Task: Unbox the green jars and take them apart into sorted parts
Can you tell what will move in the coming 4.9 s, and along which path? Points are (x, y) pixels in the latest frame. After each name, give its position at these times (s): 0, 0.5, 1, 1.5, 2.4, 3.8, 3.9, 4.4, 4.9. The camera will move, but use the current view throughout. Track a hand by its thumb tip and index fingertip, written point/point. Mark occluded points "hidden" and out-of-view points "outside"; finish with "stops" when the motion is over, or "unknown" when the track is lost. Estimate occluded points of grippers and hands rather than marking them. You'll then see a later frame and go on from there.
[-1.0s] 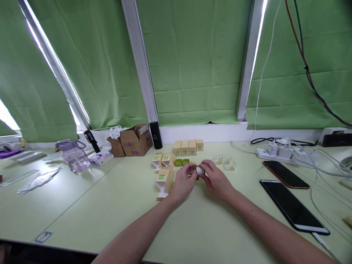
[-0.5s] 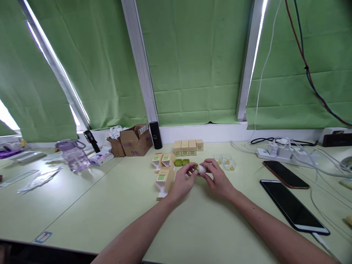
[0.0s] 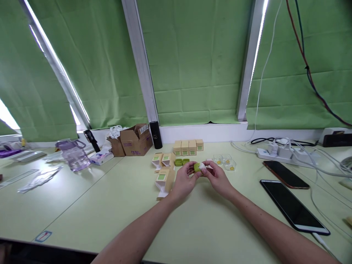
green square jar shell: (197, 167) (193, 165) (191, 162) (190, 163) (189, 162) (192, 166) (195, 168) (198, 169) (202, 168)
white inner cup: (202, 166) (208, 161) (209, 163) (210, 155) (200, 163) stops
left hand: (202, 172)/(198, 164) (196, 167)/(191, 159) (193, 165)/(188, 158) (192, 165)/(188, 158) (191, 165)/(187, 158) (196, 170)/(189, 162) (198, 172)/(191, 164) (203, 176)/(196, 167) (195, 167)/(197, 167)
right hand: (202, 169)/(201, 167) (212, 160)/(207, 163) (207, 166)/(209, 160) (210, 158)/(208, 151) (205, 163)/(200, 155) (198, 177)/(198, 171) (196, 178)/(199, 171) (198, 175)/(202, 166) (202, 174)/(205, 165)

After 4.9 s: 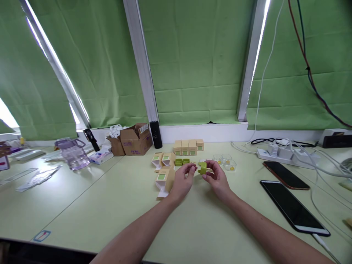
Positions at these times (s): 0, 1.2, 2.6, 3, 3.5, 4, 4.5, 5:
left hand: (196, 167)/(198, 167) (198, 173)/(201, 170) (196, 173)/(198, 164) (198, 174)/(199, 164) (199, 176)/(200, 165) (202, 179)/(204, 168) (201, 177)/(204, 168) (200, 176)/(203, 166)
right hand: (202, 174)/(206, 165) (205, 171)/(206, 163) (201, 174)/(202, 164) (204, 175)/(201, 164) (207, 174)/(201, 168) (207, 172)/(202, 173) stops

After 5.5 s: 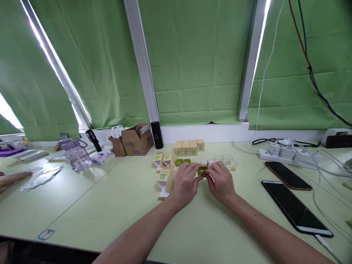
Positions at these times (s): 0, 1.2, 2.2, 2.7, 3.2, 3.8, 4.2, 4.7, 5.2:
green square jar shell: (202, 172) (197, 168) (187, 159) (187, 158) (191, 161) (189, 160) (189, 159) (189, 167) (188, 168)
small yellowish ring: hidden (201, 170) (196, 165) stops
left hand: (200, 176)/(203, 166) (195, 173)/(197, 163) (187, 164)/(183, 155) (187, 163)/(182, 155) (190, 161)/(188, 162) (187, 160)/(187, 165) (187, 164)/(189, 167) (184, 171)/(186, 174) (179, 167)/(185, 167)
right hand: (207, 172)/(204, 176) (206, 173)/(203, 178) (199, 166)/(197, 168) (199, 177)/(198, 178) (198, 185)/(196, 185) stops

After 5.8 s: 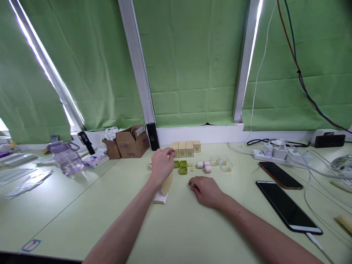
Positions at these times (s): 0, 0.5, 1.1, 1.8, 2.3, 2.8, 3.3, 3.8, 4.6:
small kraft box with green label: (197, 147) (197, 147) (197, 147) (199, 147) (203, 135) (194, 175) (193, 181) stops
left hand: (173, 154)/(176, 153) (189, 148)/(188, 139) (198, 150)/(196, 140) (199, 150)/(200, 143) (201, 135)/(199, 127) (193, 174)/(192, 166) (187, 177)/(189, 167) (184, 184)/(186, 171) (187, 186)/(189, 170)
right hand: (195, 188)/(190, 187) (195, 188)/(190, 186) (195, 187)/(191, 185) (196, 188)/(193, 187) (195, 187)/(191, 185) (204, 179)/(206, 182) (203, 179)/(204, 182) (205, 181)/(203, 181) (203, 185)/(205, 188)

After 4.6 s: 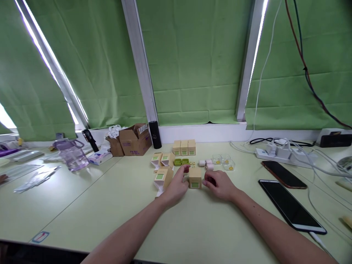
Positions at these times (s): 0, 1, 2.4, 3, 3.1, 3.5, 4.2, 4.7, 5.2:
left hand: (189, 183)/(191, 168) (186, 179)/(188, 169) (199, 190)/(187, 175) (197, 185)/(191, 174) (196, 183)/(191, 173) (192, 180)/(193, 174) (192, 182)/(194, 177) (195, 184)/(195, 174) (198, 188)/(194, 172)
right hand: (205, 182)/(207, 185) (207, 177)/(203, 178) (209, 174)/(206, 173) (209, 170)/(208, 170) (209, 171)/(208, 172) (205, 178)/(204, 175) (204, 181)/(201, 177) (204, 179)/(202, 177) (208, 169)/(206, 166)

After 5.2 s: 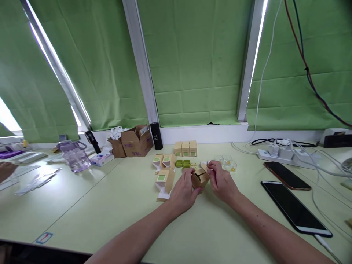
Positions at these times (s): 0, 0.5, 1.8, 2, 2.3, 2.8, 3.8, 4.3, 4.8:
small kraft box with green label: (200, 178) (202, 180) (200, 179) (199, 178) (198, 178) (199, 178) (197, 177) (195, 174) (189, 163)
green jar in clear wrapper: hidden hidden (200, 176) (200, 176) (198, 177) (199, 177) (201, 175) (204, 171) (211, 168)
left hand: (200, 189)/(196, 173) (201, 189)/(199, 176) (201, 188)/(195, 169) (203, 187)/(195, 169) (203, 189)/(196, 172) (203, 188)/(196, 169) (194, 185)/(199, 166) (192, 182)/(197, 163) (188, 172)/(184, 155)
right hand: (210, 170)/(208, 167) (217, 165)/(212, 160) (209, 175)/(210, 177) (208, 180)/(206, 176) (208, 182)/(205, 177) (207, 179)/(205, 176) (204, 173)/(206, 176) (208, 165)/(210, 169) (215, 162)/(216, 165)

